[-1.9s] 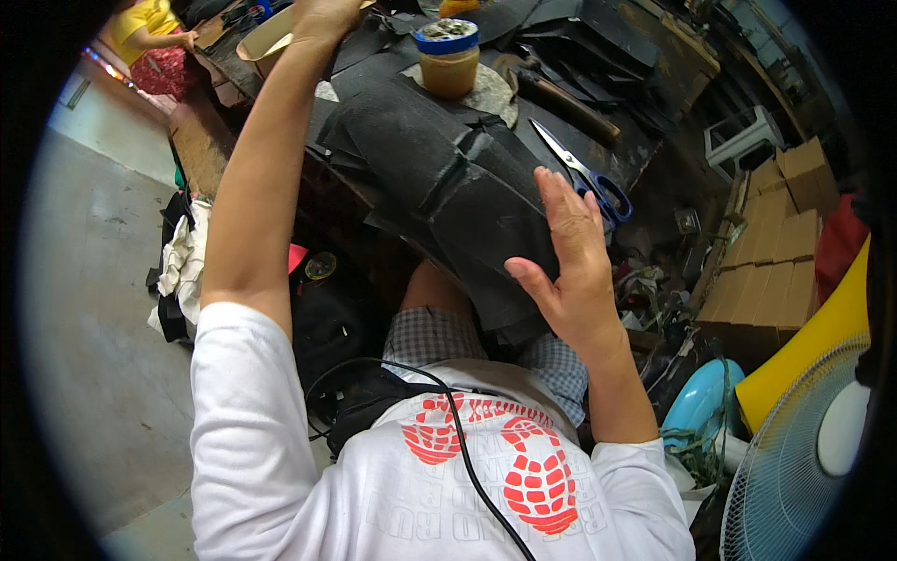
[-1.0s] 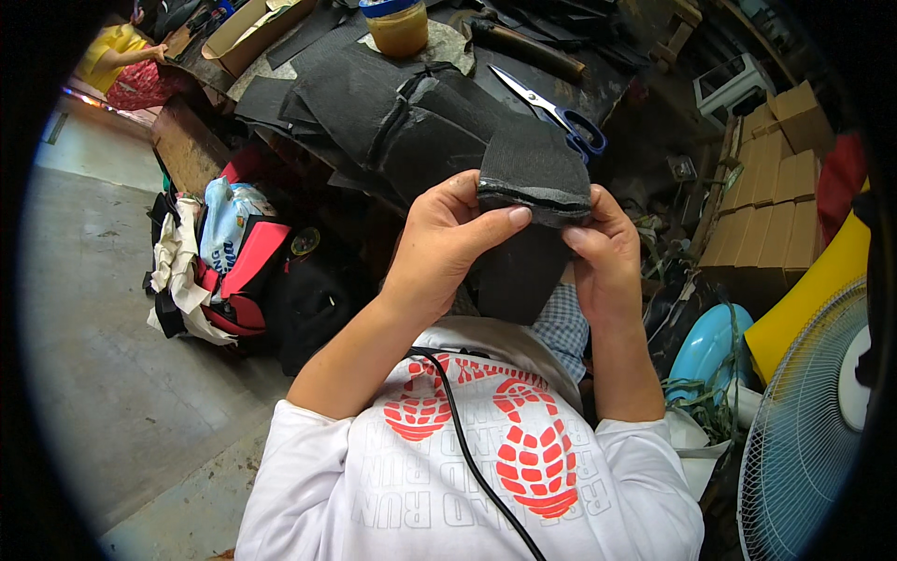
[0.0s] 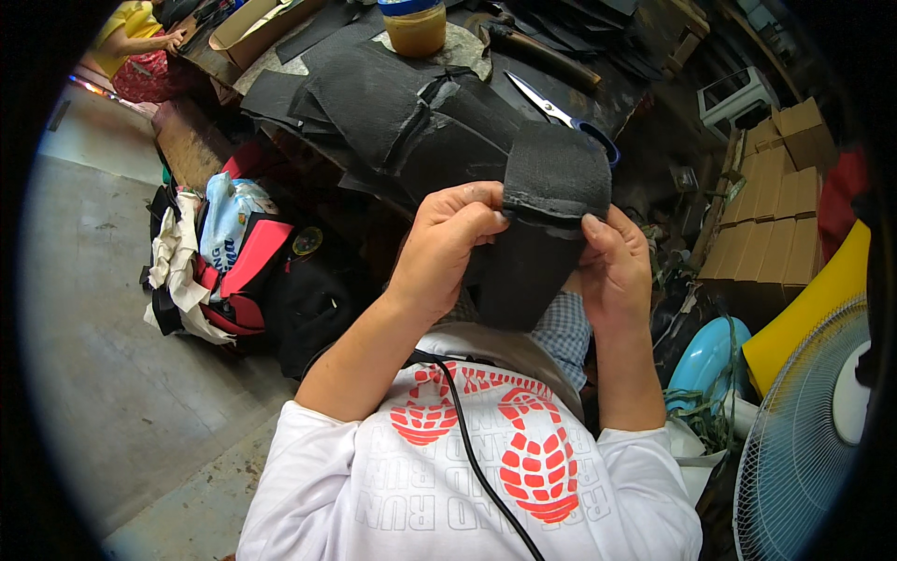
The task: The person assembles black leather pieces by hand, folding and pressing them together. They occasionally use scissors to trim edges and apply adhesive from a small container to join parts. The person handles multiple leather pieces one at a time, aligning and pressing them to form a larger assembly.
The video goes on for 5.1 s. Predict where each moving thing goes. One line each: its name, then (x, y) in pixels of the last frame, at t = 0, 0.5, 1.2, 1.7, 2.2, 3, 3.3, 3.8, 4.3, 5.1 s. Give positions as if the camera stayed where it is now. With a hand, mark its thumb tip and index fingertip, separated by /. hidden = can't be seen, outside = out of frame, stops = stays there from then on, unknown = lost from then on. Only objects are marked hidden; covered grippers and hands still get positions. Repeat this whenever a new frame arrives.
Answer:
black leather strip with glued seam: (544, 217) (548, 209) (428, 124) (450, 127) (432, 119) (421, 100) stops
black leather strip with glued seam: hidden hidden hidden hidden hidden (324, 29) (324, 29) (342, 36) outside (357, 16)
black leather strip with glued seam: hidden hidden hidden hidden hidden (303, 8) (303, 8) hidden hidden outside
left hand: (506, 213)/(529, 198) (525, 228)/(525, 232) (359, 83)/(309, 55) (455, 113)/(453, 79) (398, 87)/(395, 68) (538, 189)/(541, 196) (485, 186)/(458, 195) (317, 38)/(305, 27) outside (424, 88)/(409, 86)
right hand: (587, 220)/(568, 198) (568, 239)/(563, 211) (527, 176)/(542, 95) (456, 171)/(463, 87) (484, 234)/(483, 159) (644, 311)/(534, 154) (733, 295)/(648, 127) (669, 256)/(603, 147) (654, 230)/(578, 162) (501, 54)/(504, 29)

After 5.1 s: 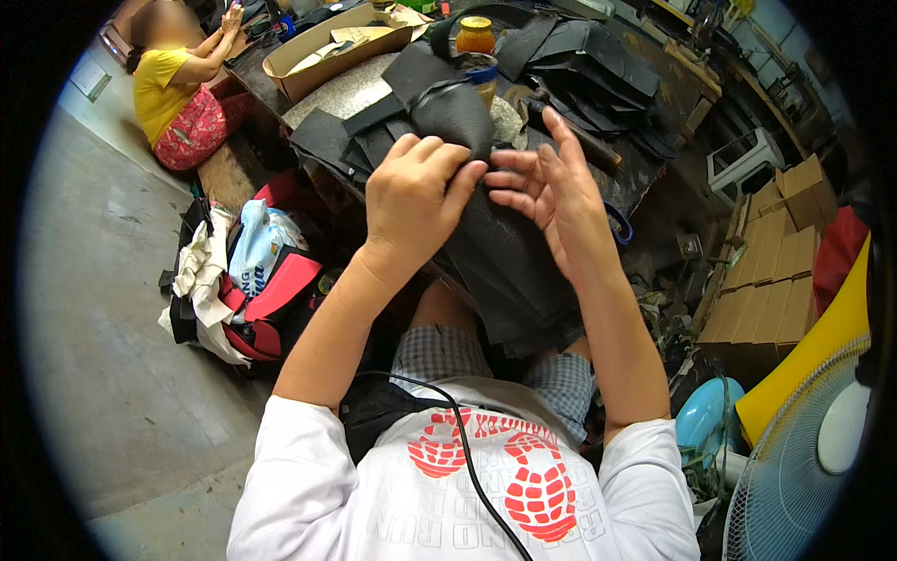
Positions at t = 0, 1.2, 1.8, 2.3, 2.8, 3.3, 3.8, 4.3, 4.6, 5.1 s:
black leather strip with glued seam: (442, 98) (506, 112) (556, 249) (545, 256) (545, 265) (491, 222) (411, 117) (465, 179) (484, 169) (467, 169)
black leather strip with glued seam: (469, 17) (454, 63) (454, 63) (454, 63) (454, 63) (454, 63) (454, 63) (454, 63) (454, 63) (450, 38)
left hand: (478, 165)/(465, 161) (515, 210)/(491, 195) (546, 249)/(549, 227) (545, 265)/(546, 236) (521, 257)/(534, 261) (483, 237)/(494, 234) (428, 163)/(405, 134) (376, 167)/(295, 132) (507, 206)/(503, 168) (491, 186)/(483, 140)
right hand: (546, 143)/(546, 113) (548, 100)/(522, 113) (577, 261)/(564, 228) (558, 260)/(553, 232) (579, 273)/(563, 252) (544, 288)/(556, 221) (501, 216)/(528, 140) (535, 228)/(546, 150) (524, 121)/(519, 93) (497, 40)/(493, 19)

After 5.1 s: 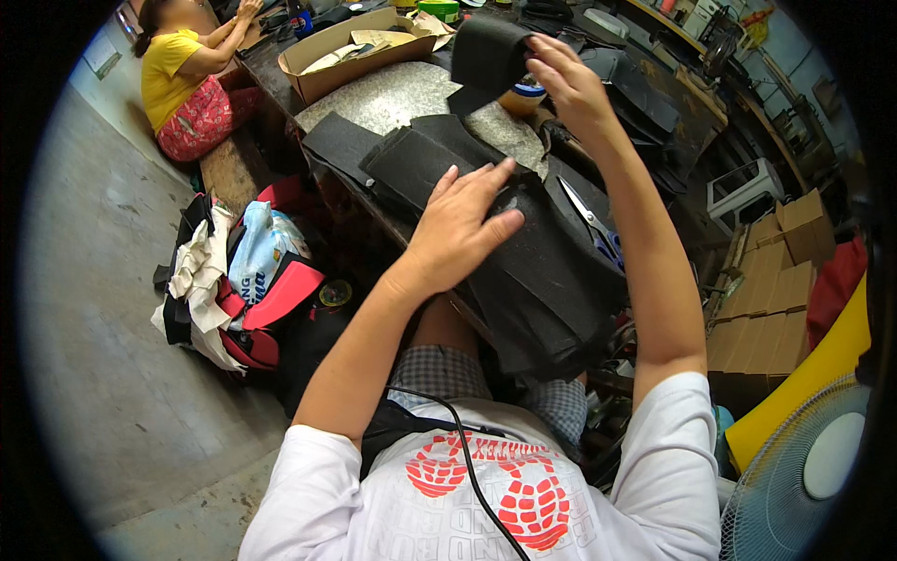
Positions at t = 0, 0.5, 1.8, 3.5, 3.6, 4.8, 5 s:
black leather strip with glued seam: (491, 59) (518, 248) (593, 309) (428, 133) (428, 134) (423, 150) (423, 150)
black leather strip with glued seam: hidden hidden hidden (495, 290) (495, 290) (519, 291) (634, 259)
stack of black leather pieces: (498, 259) (498, 259) (498, 259) (420, 159) (421, 159) (426, 169) (420, 162)
left hand: (516, 216)/(509, 167) (485, 162)/(507, 166) (555, 287)/(550, 302) (430, 123)/(413, 97) (444, 129)/(429, 104) (453, 181)/(431, 111) (463, 161)/(423, 91)
right hand: (530, 63)/(527, 40) (579, 289)/(562, 249) (609, 304)/(600, 268) (416, 165)/(464, 120) (415, 158)/(462, 117) (564, 292)/(575, 288) (671, 294)/(687, 255)

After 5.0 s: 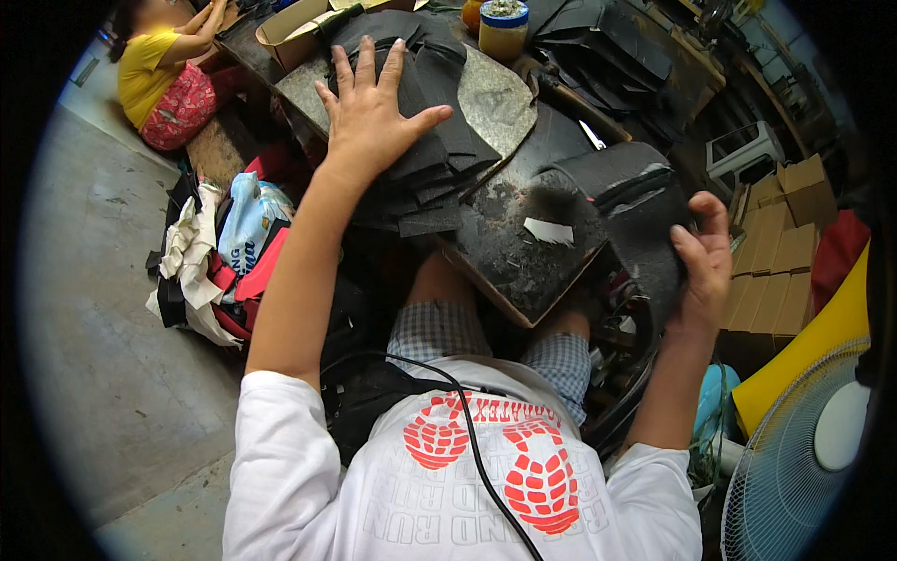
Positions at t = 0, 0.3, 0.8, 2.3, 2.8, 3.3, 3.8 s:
black leather strip with glued seam: (631, 196) (558, 212) (541, 222) (382, 102) stops
white paper scrap: (549, 231) (549, 231) (549, 231) (542, 311) (544, 316) hidden hidden
left hand: (447, 108)/(401, 42) (550, 186)/(553, 193) (516, 226)/(520, 224) (548, 305)/(553, 247) (548, 304)/(547, 291) (567, 250)/(564, 236) (499, 184)/(529, 237)
right hand: (672, 235)/(688, 195) (588, 249)/(604, 170) (568, 213)/(589, 251) (657, 238)/(587, 200) (650, 245)/(571, 224) (568, 323)/(545, 221) (582, 327)/(520, 231)

